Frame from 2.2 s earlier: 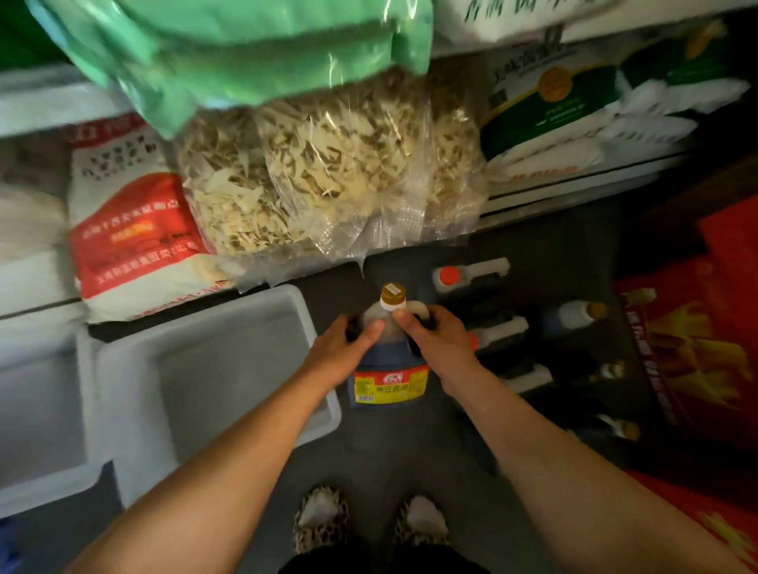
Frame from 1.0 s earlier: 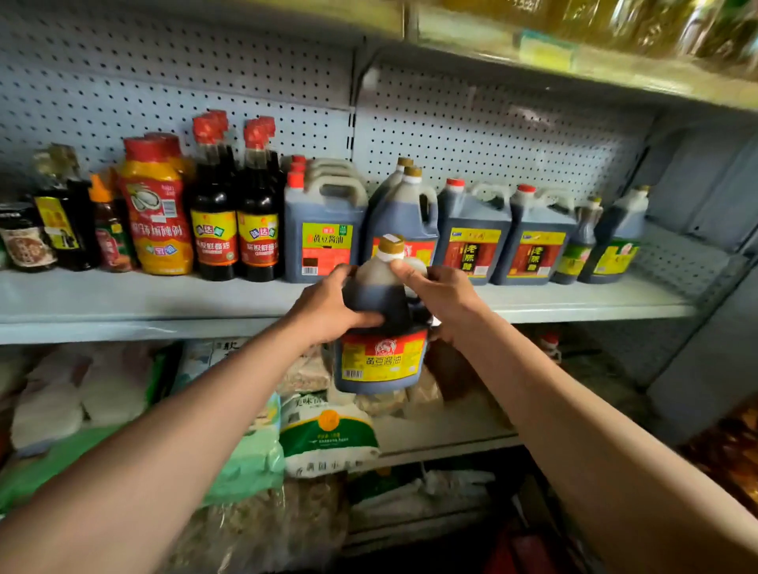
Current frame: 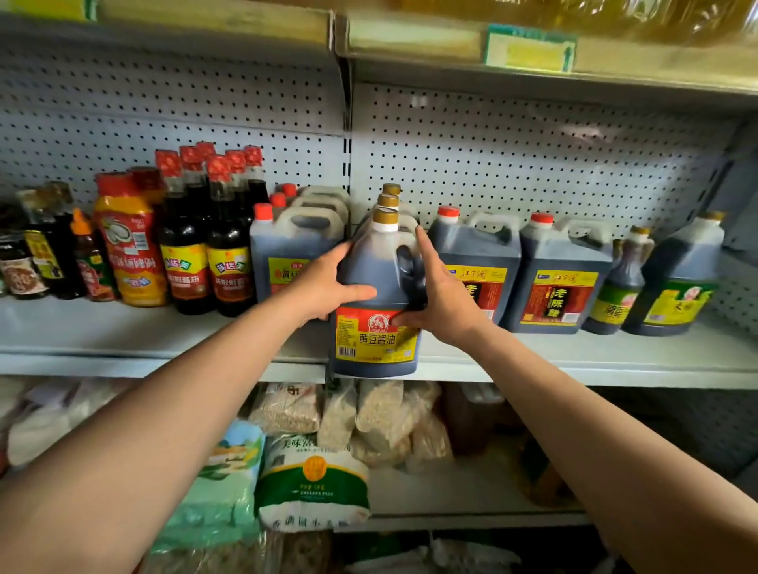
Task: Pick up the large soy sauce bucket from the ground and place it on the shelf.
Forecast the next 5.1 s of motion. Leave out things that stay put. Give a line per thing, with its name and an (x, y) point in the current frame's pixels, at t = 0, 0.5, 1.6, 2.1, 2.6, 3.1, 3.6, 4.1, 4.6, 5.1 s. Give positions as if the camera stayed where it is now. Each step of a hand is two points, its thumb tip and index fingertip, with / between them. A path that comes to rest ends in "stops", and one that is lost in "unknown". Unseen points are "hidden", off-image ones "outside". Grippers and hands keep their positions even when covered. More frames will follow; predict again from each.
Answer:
gold-capped soy sauce jug: (379, 302) (379, 301) (387, 291) (384, 285) (382, 281) (382, 277) (383, 268) stops
gold-capped soy sauce jug: (390, 206) (390, 206) (392, 197) (390, 195) (388, 192) (388, 191) (385, 187) stops
left hand: (375, 291)/(353, 239) (370, 314)/(351, 236) (386, 302)/(378, 206) (382, 296)/(376, 212) (374, 289)/(374, 211) (372, 294)/(374, 213) (369, 283)/(373, 210) (375, 224)/(369, 195) (369, 205)/(370, 214) (370, 205)/(372, 203)
right hand: (396, 324)/(422, 233) (402, 320)/(419, 227) (402, 305)/(413, 215) (398, 300)/(411, 212) (391, 299)/(407, 212) (396, 297)/(408, 215) (394, 285)/(405, 209) (379, 267)/(403, 204) (401, 161)/(395, 197) (401, 171)/(392, 209)

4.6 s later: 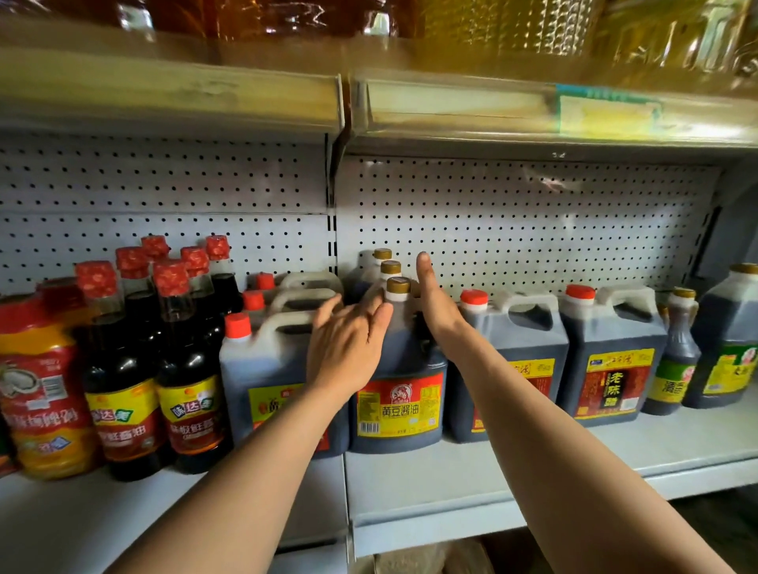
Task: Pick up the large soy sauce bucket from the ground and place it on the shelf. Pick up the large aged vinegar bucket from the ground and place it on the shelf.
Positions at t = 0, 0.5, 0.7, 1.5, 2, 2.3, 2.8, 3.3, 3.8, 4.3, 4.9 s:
left hand: (383, 304)/(377, 309) (384, 304)/(379, 295) (385, 308)/(378, 296) (392, 329)/(369, 288) outside/(426, 520) outside outside outside outside unknown
right hand: (417, 246)/(401, 280) (413, 255)/(401, 296) (410, 255)/(402, 297) (455, 318)/(462, 291) outside/(539, 491) outside/(570, 567) outside outside outside outside outside

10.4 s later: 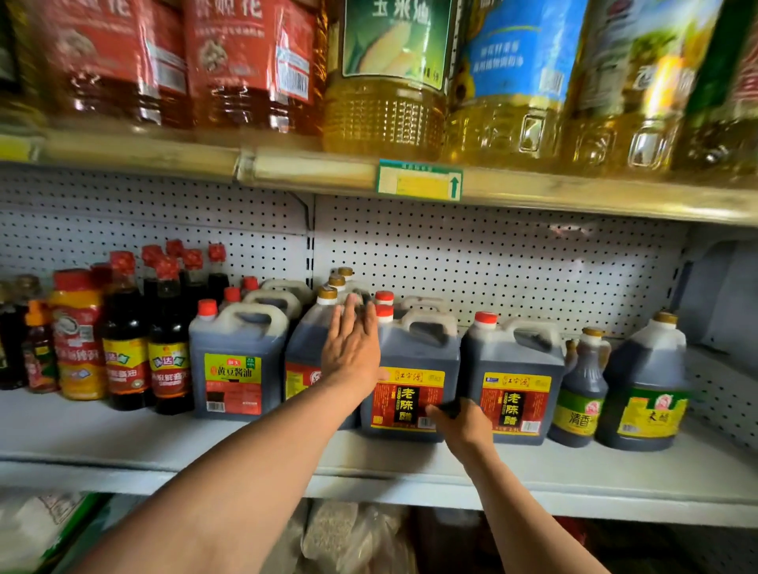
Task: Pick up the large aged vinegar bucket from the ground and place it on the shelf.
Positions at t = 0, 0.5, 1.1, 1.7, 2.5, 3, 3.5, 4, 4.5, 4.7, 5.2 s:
left hand: (392, 366)/(369, 294) (331, 485)/(318, 430) outside outside outside outside outside outside outside outside outside
right hand: (425, 407)/(437, 412) (417, 509)/(446, 460) outside outside outside outside outside outside outside outside outside

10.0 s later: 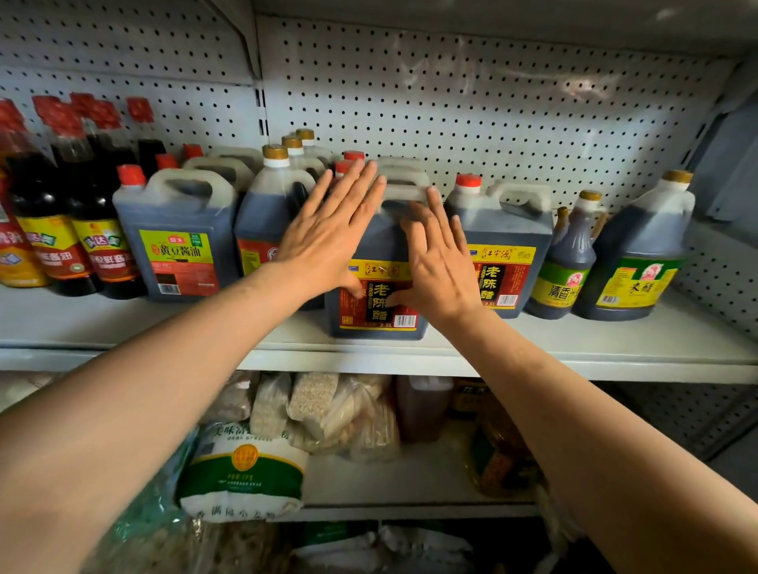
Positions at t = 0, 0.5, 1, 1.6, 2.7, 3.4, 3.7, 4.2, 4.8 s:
red-capped aged vinegar jug: (381, 263) (379, 260) (383, 263) (381, 258) (380, 244) (374, 245) (374, 245) hidden hidden
left hand: (354, 290)/(370, 177) (364, 287)/(374, 171) (364, 288)/(378, 170) (363, 275)/(375, 171) (366, 259)/(378, 160) (284, 361)/(278, 307) (203, 491)/(214, 432) outside outside
right hand: (393, 305)/(411, 227) (384, 285)/(412, 172) (395, 275)/(413, 175) (398, 273)/(412, 180) (397, 248)/(409, 164) (346, 369)/(382, 309) (248, 508)/(301, 440) outside outside

